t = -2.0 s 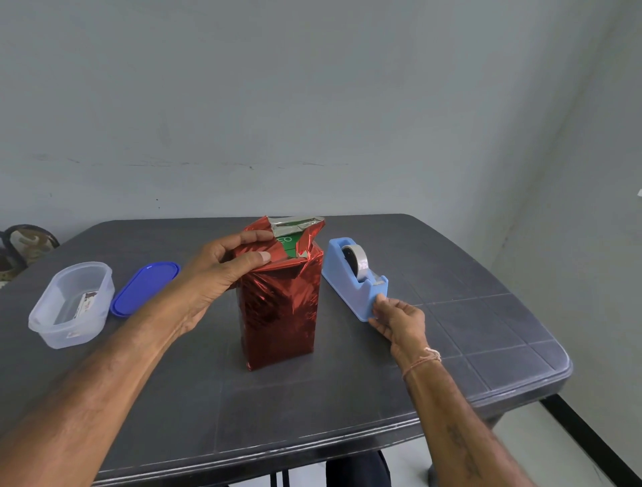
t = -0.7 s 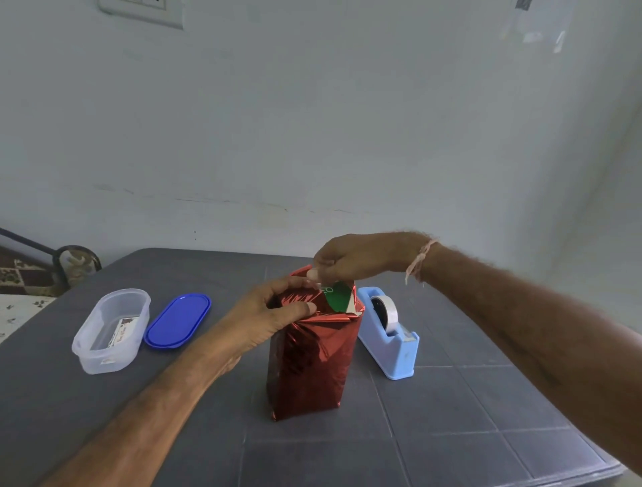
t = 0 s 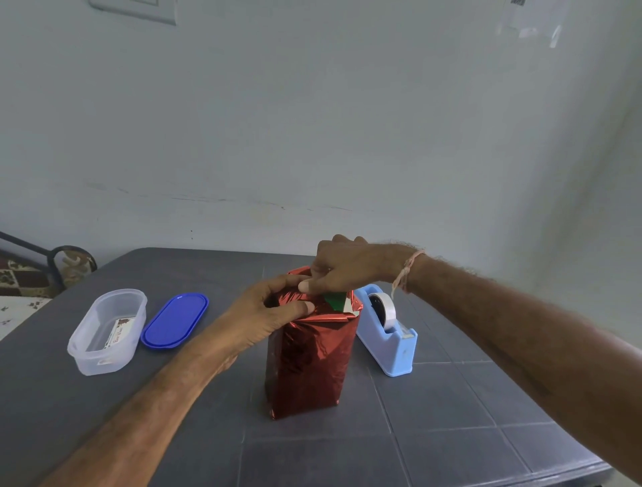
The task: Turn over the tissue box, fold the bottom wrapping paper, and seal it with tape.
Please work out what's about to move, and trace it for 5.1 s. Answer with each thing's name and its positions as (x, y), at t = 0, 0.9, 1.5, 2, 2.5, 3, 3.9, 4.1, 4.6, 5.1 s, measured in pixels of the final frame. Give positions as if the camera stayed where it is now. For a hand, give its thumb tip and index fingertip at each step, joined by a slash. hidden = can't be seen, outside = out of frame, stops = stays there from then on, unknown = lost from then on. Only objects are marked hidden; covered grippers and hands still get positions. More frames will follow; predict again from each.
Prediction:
left hand: (311, 306)/(316, 280) (312, 306)/(317, 279) (312, 305)/(317, 280) (312, 305)/(319, 280) (314, 303)/(321, 276) (327, 268)/(329, 259) (323, 258)/(323, 247) (322, 254)/(326, 239) (322, 259)/(326, 251) (330, 263)/(327, 254)
right hand: (297, 282)/(328, 287) (299, 289)/(338, 279) (315, 292)/(329, 265) (319, 275)/(331, 248) (372, 276)/(355, 285) (354, 298)/(348, 283) (356, 300)/(352, 282) (357, 300)/(351, 281) (359, 296)/(351, 278) (361, 291)/(354, 274)

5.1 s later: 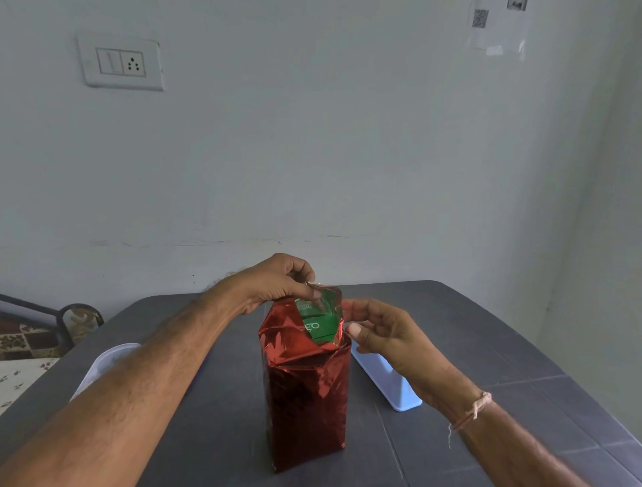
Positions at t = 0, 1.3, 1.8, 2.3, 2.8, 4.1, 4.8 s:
left hand: (317, 300)/(313, 290) (315, 289)/(323, 279) (306, 272)/(316, 252) (308, 285)/(314, 279) (305, 280)/(312, 271) (308, 317)/(313, 313) (293, 318)/(306, 318)
right hand: (348, 327)/(340, 309) (344, 330)/(336, 315) (345, 334)/(336, 322) (344, 335)/(337, 321) (347, 334)/(336, 322) (341, 327)/(326, 319) (345, 351)/(316, 339)

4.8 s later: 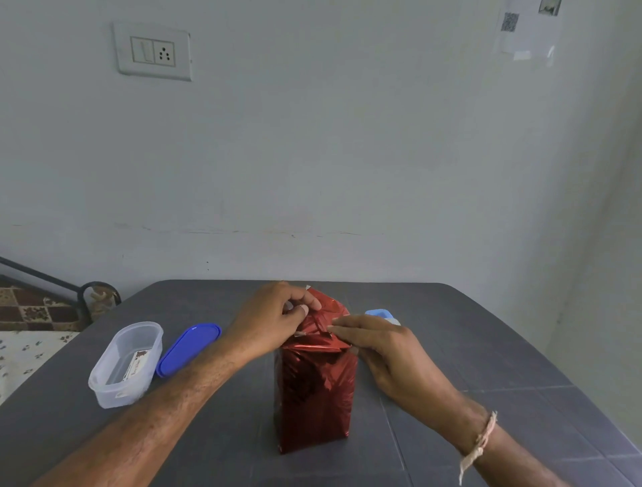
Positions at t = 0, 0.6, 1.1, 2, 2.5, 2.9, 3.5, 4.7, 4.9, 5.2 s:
left hand: (307, 307)/(320, 308) (333, 325)/(323, 307) (338, 336)/(322, 306) (336, 337)/(325, 312) (335, 335)/(322, 311) (335, 336)/(323, 310) (335, 337)/(324, 311) (334, 333)/(323, 310) stops
right hand: (357, 341)/(329, 328) (353, 355)/(330, 340) (359, 352)/(338, 348) (409, 342)/(412, 347) (408, 355)/(415, 361) (413, 352)/(413, 356) (416, 360)/(417, 367) (420, 371)/(421, 381) (419, 372)/(422, 384) (419, 378)/(415, 385)

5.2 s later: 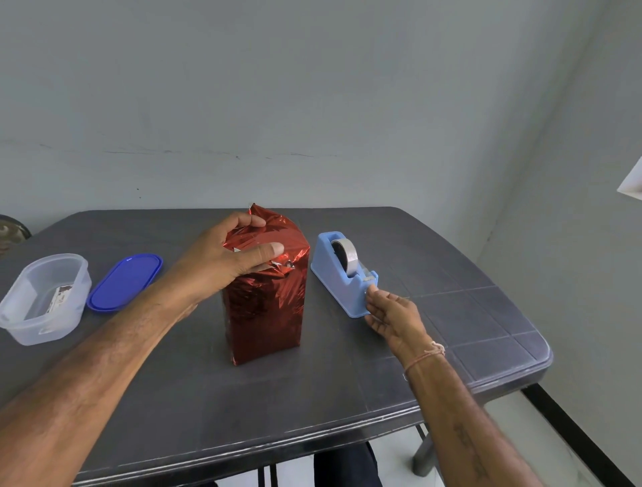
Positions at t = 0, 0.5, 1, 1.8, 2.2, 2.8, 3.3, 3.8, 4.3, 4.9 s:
piece of clear tape: (370, 285) (368, 296) (287, 210) (255, 232) hidden hidden hidden hidden hidden hidden
left hand: (277, 247)/(268, 226) (282, 247)/(270, 225) (284, 248)/(268, 224) (283, 247)/(271, 219) (282, 248)/(271, 224) (283, 248)/(268, 220) (280, 248)/(268, 226) (270, 232)/(266, 218) (249, 257)/(228, 221) (239, 218)/(237, 222)
right hand: (368, 288)/(364, 295) (363, 300)/(363, 308) (288, 209)/(297, 229) (246, 243)/(269, 240) (277, 232)/(288, 226) (262, 244)/(295, 219) (248, 231)/(288, 232) (286, 230)/(282, 226) (291, 268)/(279, 233) (282, 247)/(286, 226)

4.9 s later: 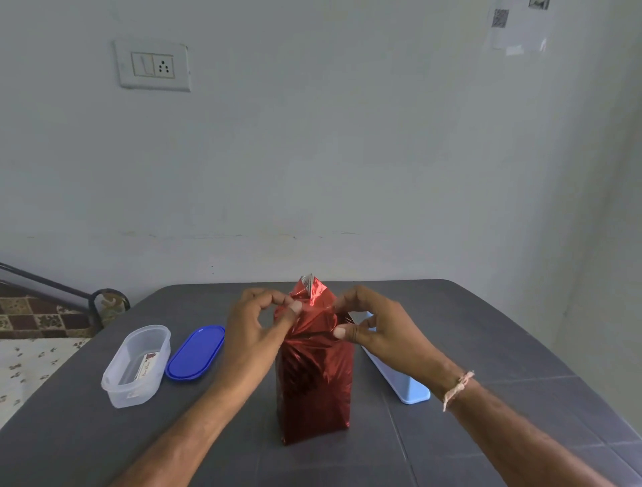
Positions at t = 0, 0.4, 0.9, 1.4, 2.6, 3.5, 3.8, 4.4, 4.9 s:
left hand: (298, 303)/(296, 307) (323, 337)/(311, 320) (335, 293)/(329, 299) (332, 292)/(330, 274) (299, 349)/(294, 324) (299, 334)/(295, 332) (295, 331)/(295, 334) (296, 330)/(297, 331) (299, 323)/(298, 327)
right hand: (334, 329)/(337, 309) (334, 329)/(336, 314) (334, 326)/(335, 315) (331, 313)/(337, 311) (308, 327)/(311, 319) (308, 315)/(309, 310) (332, 307)/(342, 288) (337, 318)/(350, 314) (331, 304)/(332, 311)

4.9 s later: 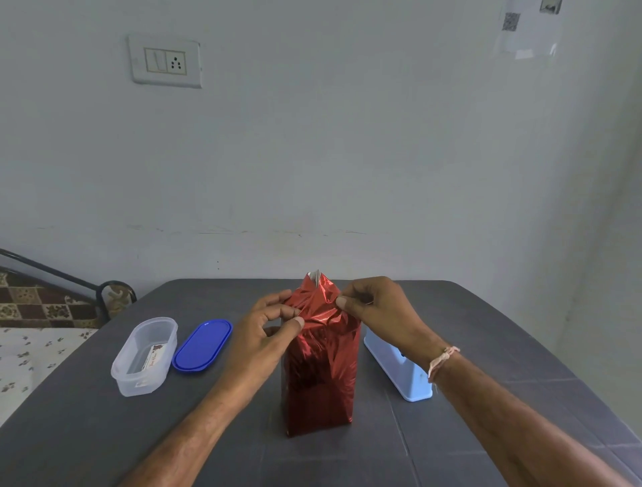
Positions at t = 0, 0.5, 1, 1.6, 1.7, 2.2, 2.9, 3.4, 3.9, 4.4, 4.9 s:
left hand: (306, 318)/(305, 321) (307, 315)/(307, 315) (314, 309)/(312, 308) (317, 309)/(302, 282) (317, 310)/(300, 283) (330, 305)/(318, 299) (326, 303)/(318, 310) stops
right hand: (337, 301)/(338, 307) (331, 296)/(335, 305) (325, 299)/(330, 309) (324, 303)/(328, 305) (324, 304)/(326, 304) (326, 303)/(336, 299) (342, 311)/(344, 297) (389, 320)/(386, 315) (418, 350)/(420, 359) (414, 350)/(422, 354) (420, 346)/(418, 351)

